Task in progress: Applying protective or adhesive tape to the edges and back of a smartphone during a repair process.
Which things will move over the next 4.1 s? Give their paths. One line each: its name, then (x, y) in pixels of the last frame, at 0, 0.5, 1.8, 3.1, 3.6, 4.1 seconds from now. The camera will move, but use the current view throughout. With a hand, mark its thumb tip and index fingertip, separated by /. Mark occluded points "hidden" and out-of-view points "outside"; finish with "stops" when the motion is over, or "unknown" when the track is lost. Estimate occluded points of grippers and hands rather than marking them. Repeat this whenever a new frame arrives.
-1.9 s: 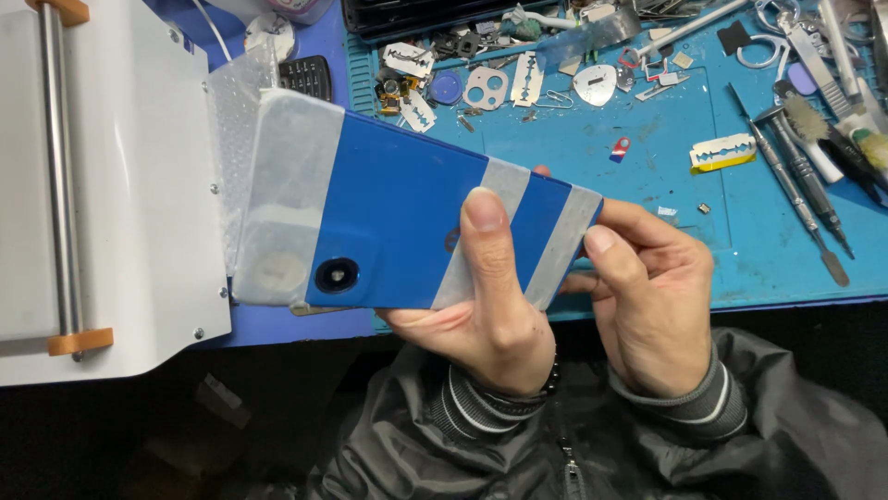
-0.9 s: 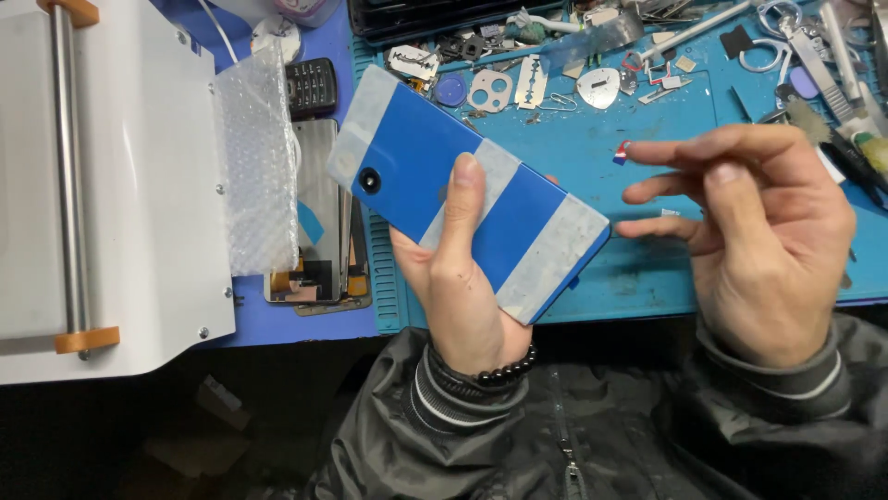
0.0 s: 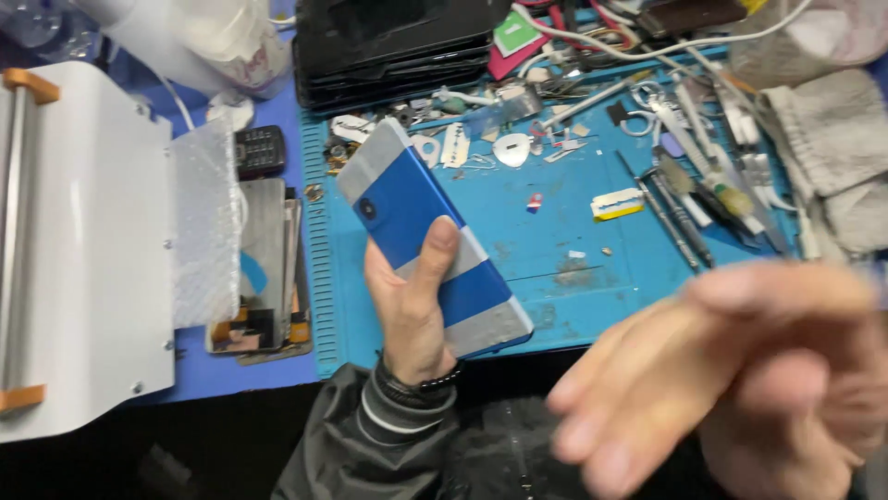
blue smartphone with tape strips: (430, 243) (460, 223) (433, 243) hidden hidden (433, 224)
left hand: (450, 232)/(433, 212) (491, 221)/(462, 189) (453, 235)/(441, 201) unknown
right hand: (837, 374)/(665, 399) outside unknown

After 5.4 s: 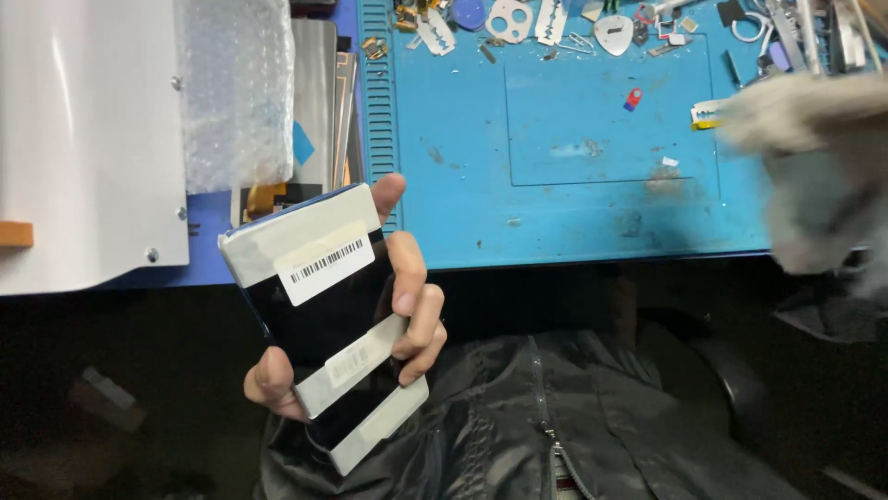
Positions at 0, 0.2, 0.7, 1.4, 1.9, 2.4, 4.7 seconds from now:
blue smartphone with tape strips: (330, 326) (335, 325) (324, 322) (342, 317) (394, 317) (425, 334) hidden
off-white cleaning cloth: (617, 142) (534, 152) (485, 149) (570, 205) (814, 392) (835, 396) (662, 222)
left hand: (293, 362)/(397, 176) (292, 364)/(400, 174) (282, 364)/(394, 176) (317, 359)/(413, 176) (371, 366)/(456, 180) (390, 360)/(477, 186) unknown

